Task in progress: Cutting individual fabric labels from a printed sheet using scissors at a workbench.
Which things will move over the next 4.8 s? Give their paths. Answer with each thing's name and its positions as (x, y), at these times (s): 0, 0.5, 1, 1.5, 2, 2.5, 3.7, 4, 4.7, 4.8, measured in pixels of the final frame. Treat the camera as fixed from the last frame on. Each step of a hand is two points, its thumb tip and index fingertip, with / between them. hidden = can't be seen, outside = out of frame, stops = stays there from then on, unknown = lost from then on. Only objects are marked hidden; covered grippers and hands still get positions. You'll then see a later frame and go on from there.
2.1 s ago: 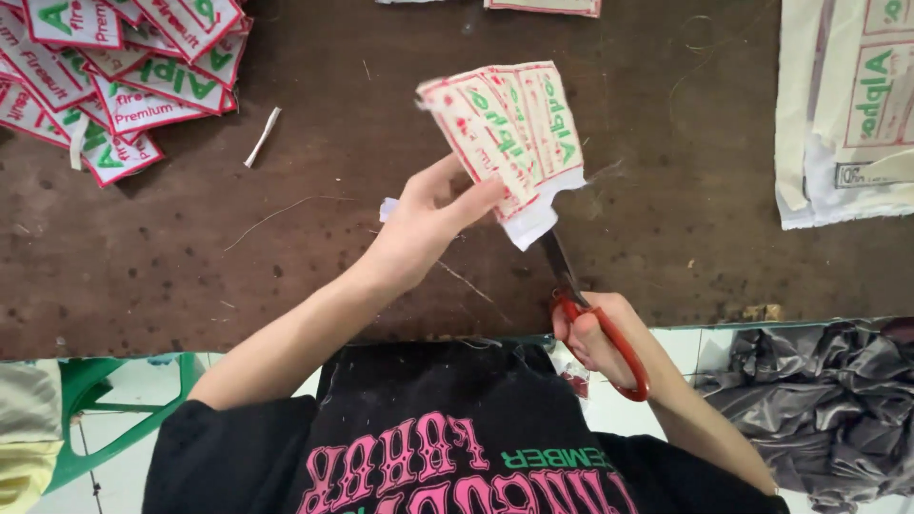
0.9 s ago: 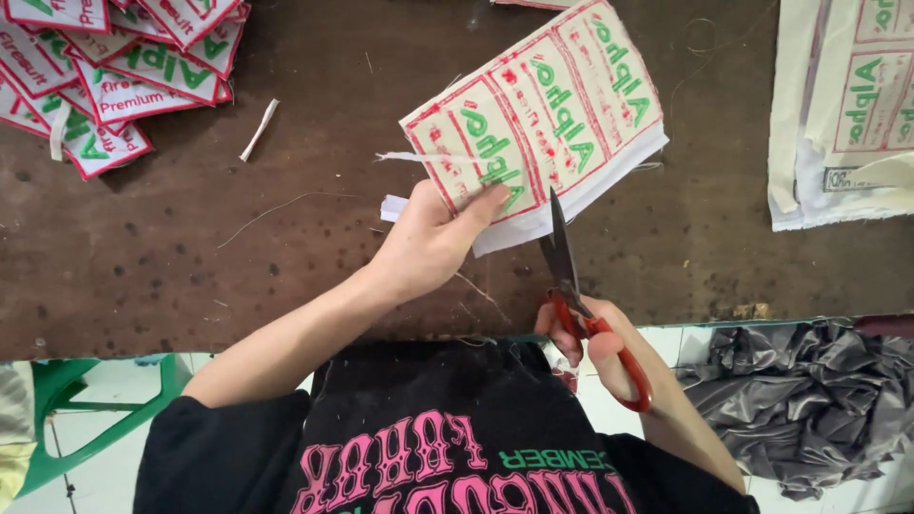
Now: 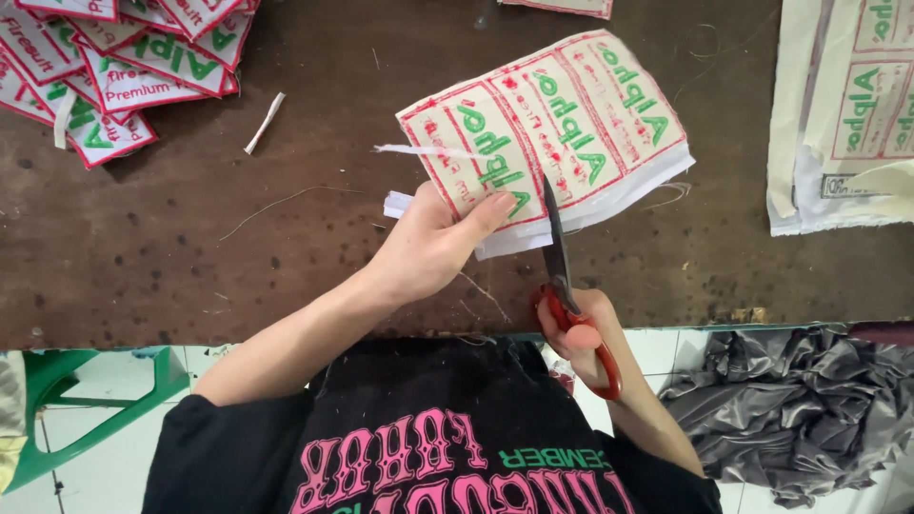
red-handled scissors: (566, 293) (560, 287) (554, 288) (548, 282) (546, 275) (545, 278) (547, 269) (546, 256) (549, 246) (549, 245)
strip of Alpha fabric labels: (546, 138) (542, 130) (545, 142) (549, 156) (553, 167) (560, 194) (592, 226) (595, 231) (600, 222) (601, 221)
left hand: (513, 197)/(537, 166) (493, 171)/(509, 133) (491, 181)/(519, 159) (490, 198)/(524, 188) (497, 205)/(527, 185) (493, 179)/(538, 156) (500, 214)/(547, 175) (510, 216)/(553, 180) (516, 202)/(549, 191) (518, 201)/(550, 194)
right hand: (588, 345)/(550, 340) (576, 342)/(541, 336) (586, 345)/(536, 333) (566, 336)/(529, 326) (558, 328)/(529, 323) (565, 338)/(525, 322) (490, 294)/(497, 236) (492, 266)/(477, 233) (530, 273)/(482, 290) (535, 276)/(489, 301)

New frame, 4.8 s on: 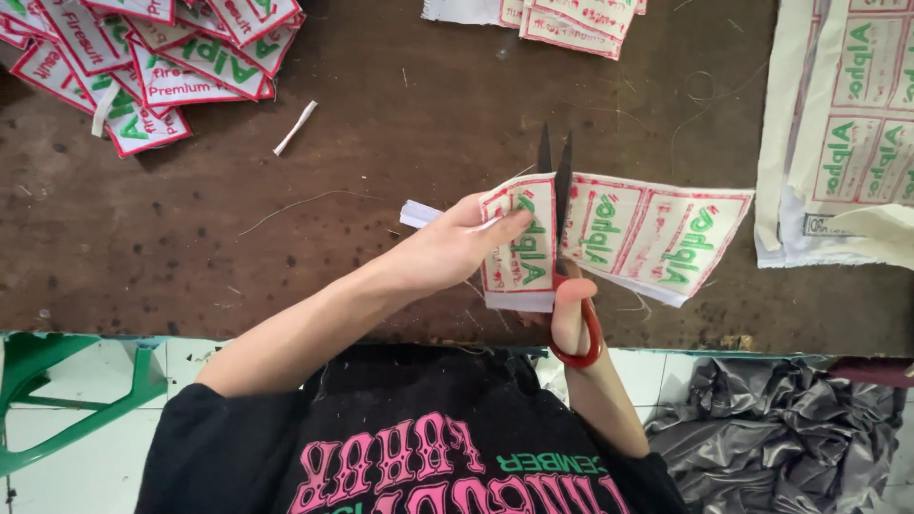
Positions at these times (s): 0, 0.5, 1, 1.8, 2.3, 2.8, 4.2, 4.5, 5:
red-handled scissors: (561, 257) (558, 250) (570, 252) (636, 229) (599, 272) (555, 298) (541, 294) (536, 285) (534, 277)
strip of Alpha fabric labels: (617, 233) (628, 236) (560, 224) stops
single Alpha fabric label: hidden hidden (447, 193) (512, 249) (438, 220) (440, 205) (450, 241) (442, 232) (452, 234)
left hand: (535, 215)/(562, 211) (535, 218)/(559, 218) (448, 142)/(488, 133) (499, 367)/(519, 197) (491, 220)/(496, 233) (505, 193)/(497, 249) (510, 224)/(492, 225) (505, 232)/(492, 224) (499, 239)/(497, 222)
right hand: (547, 285)/(502, 308) (605, 280)/(514, 306) (553, 268)/(505, 294) (562, 243)/(545, 233) (575, 294)/(528, 314) (578, 362)/(520, 340) (561, 355)/(512, 328) (556, 350)/(505, 324) (554, 344)/(493, 320)

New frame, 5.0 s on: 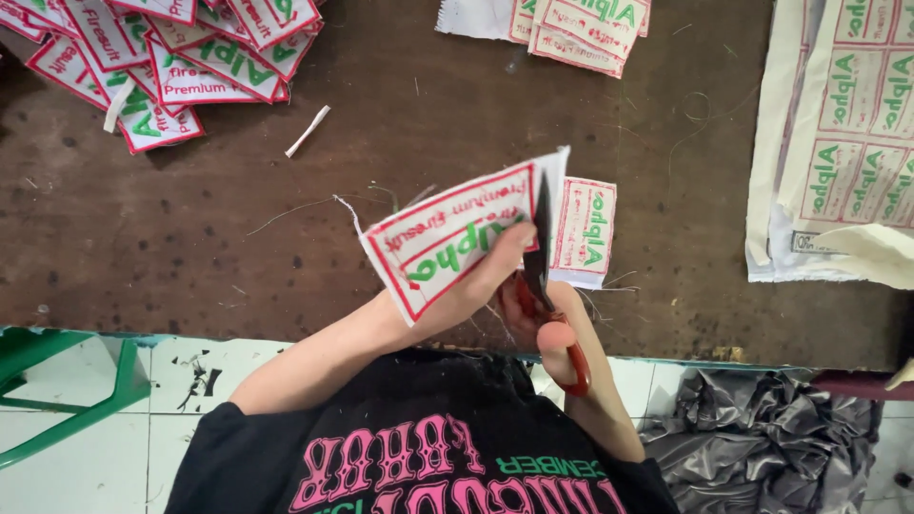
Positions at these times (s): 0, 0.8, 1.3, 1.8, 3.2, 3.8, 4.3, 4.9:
red-handled scissors: (540, 281) (542, 277) (560, 264) (570, 255) (563, 297) (561, 299) (554, 290) (541, 285)
single Alpha fabric label: (460, 237) (457, 252) (466, 252) (495, 282) (485, 190) (487, 181) (482, 181) (485, 192)
left hand: (505, 244)/(505, 226) (512, 254)/(521, 229) (531, 272)/(533, 234) (509, 293)/(503, 300) (513, 220)/(513, 216) (511, 216)/(506, 218) (507, 215)/(503, 210) (511, 224)/(510, 210)
right hand: (561, 345)/(496, 323) (531, 318)/(475, 274) (585, 303)/(519, 303) (500, 263)/(497, 271) (611, 378)/(515, 272) (601, 384)/(518, 285) (589, 370)/(518, 300) (574, 357)/(504, 290)

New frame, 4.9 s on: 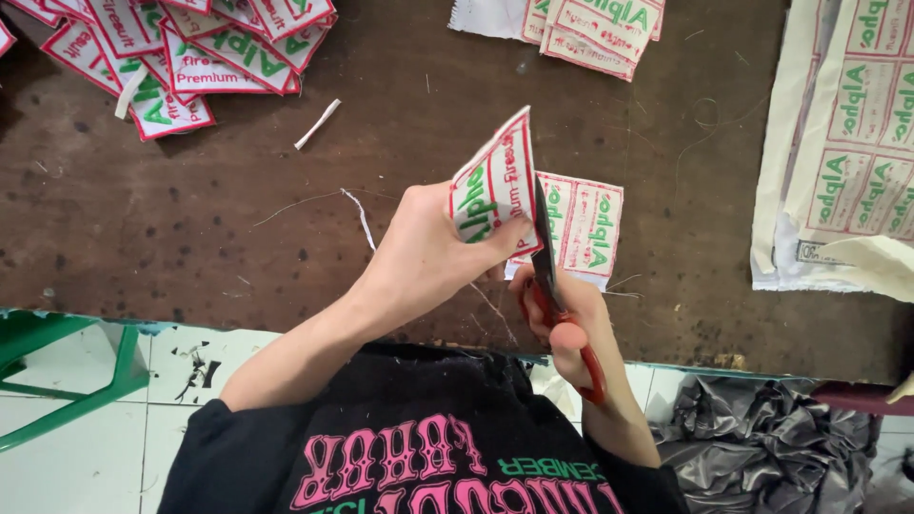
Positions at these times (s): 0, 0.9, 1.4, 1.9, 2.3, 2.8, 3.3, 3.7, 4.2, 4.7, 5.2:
red-handled scissors: (548, 286) (540, 289) (546, 298) (558, 311) (554, 303) (549, 301) (547, 291) (546, 293) (544, 286) (548, 276) (542, 277)
single Alpha fabric label: (497, 190) (501, 212) (485, 191) (501, 207) (502, 214) (498, 219) (494, 214) (490, 214) (500, 234) (506, 249) (481, 237)
left hand: (522, 222)/(521, 209) (519, 230)/(518, 202) (513, 219)/(517, 204) (525, 233)/(521, 237) (521, 233)/(510, 248) (529, 239)/(519, 259) (510, 234)/(514, 226) (509, 211)/(517, 200) (515, 224)/(515, 232) (522, 239)/(524, 242) (500, 238)/(508, 230)
right hand: (580, 357)/(510, 289) (561, 363)/(503, 314) (562, 347)/(507, 330) (590, 375)/(521, 334) (563, 368)/(521, 323) (566, 370)/(510, 324) (547, 348)/(523, 326) (553, 361)/(513, 326) (548, 340)/(525, 327) (548, 346)/(506, 326) (564, 337)/(510, 334)

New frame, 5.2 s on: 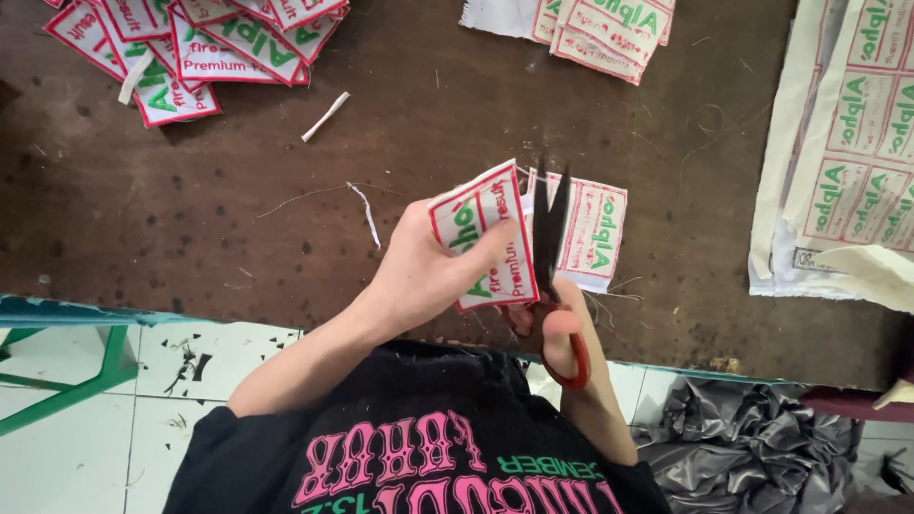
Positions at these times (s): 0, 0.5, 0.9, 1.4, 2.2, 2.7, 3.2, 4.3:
red-handled scissors: (547, 278) (541, 280) (541, 278) (539, 281) (573, 248) (609, 226) (550, 288) (531, 279)
single Alpha fabric label: (487, 237) (493, 256) (496, 271) (491, 272) (470, 310) (487, 263) (440, 197) (442, 208)
left hand: (506, 239)/(514, 230) (513, 248)/(528, 237) (522, 265)/(531, 251) (519, 265)/(524, 254) (504, 291)/(495, 299) (560, 305)/(554, 265) (499, 194)/(485, 257) (527, 223)/(521, 215)
right hand: (569, 339)/(512, 334) (539, 346)/(464, 276) (519, 296)/(472, 277) (599, 318)/(494, 269) (530, 253)/(523, 257) (550, 238)/(540, 249) (565, 350)/(511, 313) (548, 334)/(500, 316)

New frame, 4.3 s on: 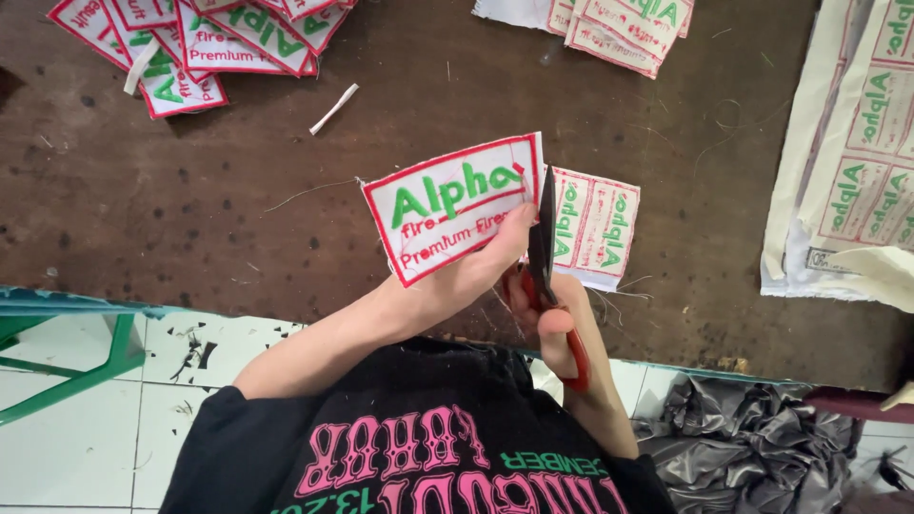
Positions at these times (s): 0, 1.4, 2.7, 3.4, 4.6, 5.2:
red-handled scissors: (543, 278) (550, 277) (568, 293) (551, 302) (644, 330) (631, 349)
strip of Alpha fabric labels: (590, 227) (590, 227) (590, 227) (590, 227) (600, 226) (719, 162)
single Alpha fabric label: (454, 204) (485, 252) (501, 257) (483, 290) hidden hidden
left hand: (541, 222)/(535, 213) (546, 269)/(530, 269) (489, 225)/(508, 216) (500, 248)/(507, 240) (551, 240)/(555, 165) (615, 160)/(599, 136)
right hand: (560, 336)/(509, 314) (555, 335)/(473, 265) (584, 342)/(514, 329) (570, 360)/(531, 347) (674, 359)/(594, 358) (679, 396)/(583, 381)

